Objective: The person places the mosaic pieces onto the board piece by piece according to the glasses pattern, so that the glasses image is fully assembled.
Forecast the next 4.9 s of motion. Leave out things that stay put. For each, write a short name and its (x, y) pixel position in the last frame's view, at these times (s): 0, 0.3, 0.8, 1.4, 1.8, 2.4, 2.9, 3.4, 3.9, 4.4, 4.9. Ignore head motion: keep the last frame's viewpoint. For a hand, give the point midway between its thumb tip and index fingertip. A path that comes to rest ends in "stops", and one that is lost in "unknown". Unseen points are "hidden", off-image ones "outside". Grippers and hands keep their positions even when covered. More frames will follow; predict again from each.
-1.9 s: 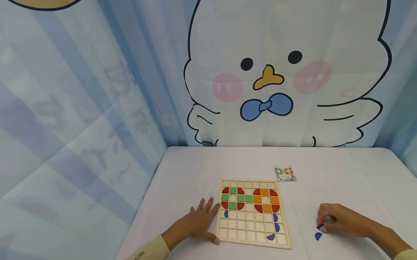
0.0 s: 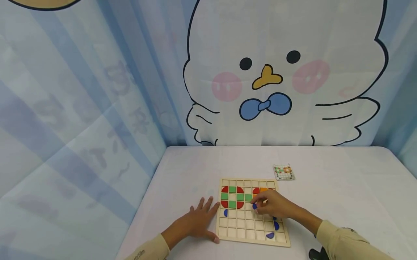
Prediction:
blue semicircle mosaic piece: (255, 207) (243, 213) (227, 221) stops
blue semicircle mosaic piece: (317, 234) (317, 234) (317, 234) (317, 234) (317, 234) (317, 234) (317, 234) (317, 234) (315, 233) (311, 225) (303, 217)
right hand: (253, 207) (242, 213) (226, 222) (224, 221) (225, 221) (228, 220) (264, 209) (304, 218) (309, 226) (309, 222) (303, 216)

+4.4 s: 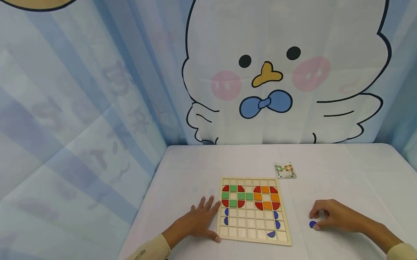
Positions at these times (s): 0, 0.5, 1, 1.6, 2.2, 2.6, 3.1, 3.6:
blue semicircle mosaic piece: (313, 224) (304, 216) (303, 213) (301, 211) (298, 213) (277, 210) (244, 219) (233, 230)
right hand: (311, 221) (304, 214) (302, 214) (299, 212) (294, 214) (276, 210) (245, 220) (232, 231)

